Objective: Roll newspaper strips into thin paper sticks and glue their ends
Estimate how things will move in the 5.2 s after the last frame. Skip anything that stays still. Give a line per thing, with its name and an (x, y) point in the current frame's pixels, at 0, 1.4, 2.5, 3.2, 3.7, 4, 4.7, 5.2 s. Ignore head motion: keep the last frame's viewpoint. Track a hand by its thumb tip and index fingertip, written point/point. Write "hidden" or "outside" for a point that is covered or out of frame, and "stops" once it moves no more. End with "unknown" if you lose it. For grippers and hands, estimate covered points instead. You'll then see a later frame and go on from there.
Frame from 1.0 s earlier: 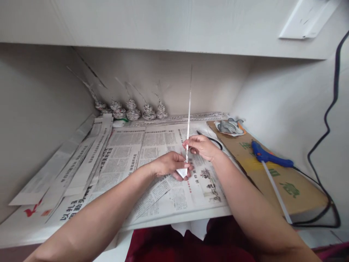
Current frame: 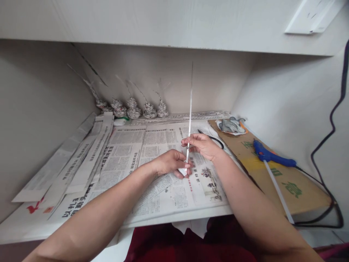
thin rolled newspaper stick: (190, 122) (192, 119) (199, 118) (203, 116) (203, 113) (202, 115) (202, 114) (206, 114)
left hand: (194, 167)/(194, 169) (193, 167)/(193, 169) (190, 165)/(190, 166) (188, 164)/(189, 164) (186, 163)/(187, 162) (180, 165)/(181, 163) (169, 166)/(172, 164) (165, 161)/(169, 157)
right hand: (187, 139)/(185, 142) (188, 141)/(184, 142) (189, 140)/(185, 141) (188, 139)/(187, 140) (190, 135)/(188, 139) (184, 139)/(183, 142) (178, 141)/(179, 144) (181, 136)/(181, 139)

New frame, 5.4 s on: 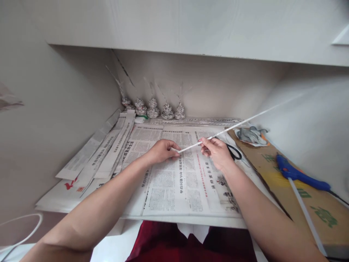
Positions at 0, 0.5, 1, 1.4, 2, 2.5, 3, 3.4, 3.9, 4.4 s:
thin rolled newspaper stick: (239, 124) (238, 144) (222, 153) (206, 165) (198, 185) (202, 185) (195, 198) (200, 187) (197, 196) (195, 197)
left hand: (181, 155)/(181, 152) (171, 135)/(169, 135) (158, 126)/(158, 127) (154, 125)/(155, 126) (157, 125)/(158, 126) (155, 124)/(155, 126) stops
right hand: (202, 139)/(202, 144) (202, 140)/(198, 137) (181, 164)/(171, 156) (222, 180)/(223, 176) (216, 209)/(215, 217) (218, 215)/(220, 211) (217, 227)/(210, 244) (214, 209)/(215, 218) (217, 218)/(210, 232) (221, 234)/outside

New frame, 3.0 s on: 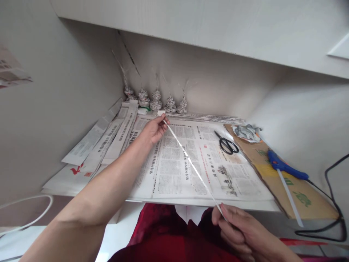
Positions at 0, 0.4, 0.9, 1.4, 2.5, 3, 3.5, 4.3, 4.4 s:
thin rolled newspaper stick: (203, 182) (207, 173) (204, 181) (203, 181) (200, 177) (194, 164) (200, 173) stops
left hand: (165, 114)/(165, 115) (164, 115)/(164, 116) (164, 115)/(164, 116) (163, 115)/(163, 115) (171, 122)/(172, 123) (171, 122)/(171, 124) (168, 120)/(169, 121) (171, 121)/(171, 122) (172, 121)/(172, 122)
right hand: (222, 205)/(215, 220) (219, 192)/(218, 199) (222, 198)/(214, 210) (226, 211)/(226, 232) (196, 171)/(193, 178) (194, 165)/(197, 172) (204, 176)/(204, 190) (204, 173)/(200, 186) (207, 177)/(205, 191)

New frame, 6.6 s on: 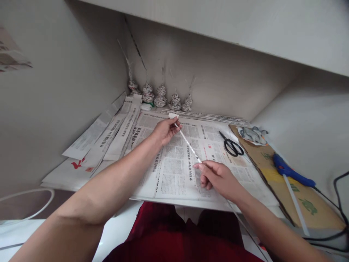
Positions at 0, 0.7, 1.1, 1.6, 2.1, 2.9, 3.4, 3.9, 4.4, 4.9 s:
thin rolled newspaper stick: (201, 164) (202, 165) (204, 175) (207, 175) (207, 177) (213, 178) (212, 181) (217, 187) (215, 183) (212, 182)
left hand: (177, 118)/(178, 120) (179, 120)/(179, 121) (181, 121)/(182, 122) (183, 122)/(186, 124) (186, 125)/(189, 127) (189, 130)/(194, 131) (191, 132)/(194, 132) (192, 133)/(195, 133) stops
right hand: (200, 166)/(196, 170) (196, 165)/(197, 168) (199, 161)/(195, 171) (197, 153)/(193, 161) (195, 150)/(193, 158) (197, 148)/(195, 157) (198, 152)/(196, 160) (197, 154)/(198, 161) (200, 152)/(199, 162) (199, 151)/(195, 161)

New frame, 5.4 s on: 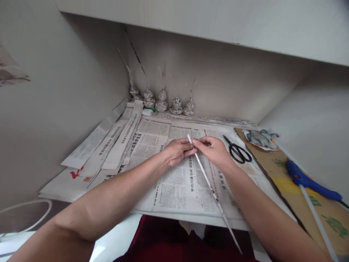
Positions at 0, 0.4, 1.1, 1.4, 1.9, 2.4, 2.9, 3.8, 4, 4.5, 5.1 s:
thin rolled newspaper stick: (214, 195) (216, 196) (216, 202) (215, 204) (220, 213) (219, 208) (220, 209) (222, 213) (222, 213) (223, 214) (225, 217)
blue hot glue gun: (306, 181) (306, 181) (306, 181) (306, 181) (306, 181) (304, 179) (284, 174) (230, 175) (231, 175) (230, 177) (232, 181)
left hand: (195, 146)/(198, 141) (196, 150)/(200, 142) (200, 152)/(199, 147) (200, 152)/(200, 148) (202, 155)/(199, 150) (204, 154)/(201, 147) (204, 155)/(201, 148) (207, 159)/(206, 151) stops
right hand: (194, 142)/(195, 144) (193, 143)/(196, 146) (197, 143)/(200, 146) (200, 144)/(202, 148) (257, 159)/(253, 157) (316, 194)/(309, 176) (273, 180)/(267, 174) (228, 183)/(223, 179) (229, 182)/(228, 183) (228, 184)/(226, 184) (230, 187)/(229, 187)

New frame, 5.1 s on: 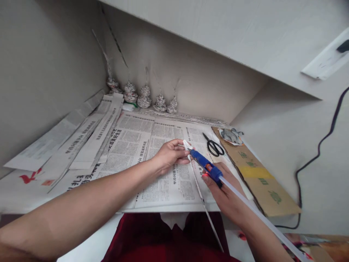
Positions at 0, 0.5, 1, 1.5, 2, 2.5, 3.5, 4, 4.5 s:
thin rolled newspaper stick: (202, 201) (203, 200) (203, 200) (204, 201) (205, 200) (205, 200) (207, 200) (207, 199) (210, 199)
blue hot glue gun: (209, 168) (210, 167) (223, 165) (253, 175) (256, 164) (259, 167) stops
right hand: (207, 174)/(206, 176) (208, 173)/(207, 174) (219, 170)/(219, 167) (259, 180)/(254, 171) (267, 172)/(256, 161) (193, 176)/(190, 179) (199, 173)/(194, 179) (197, 173)/(192, 180) (201, 173)/(197, 182)

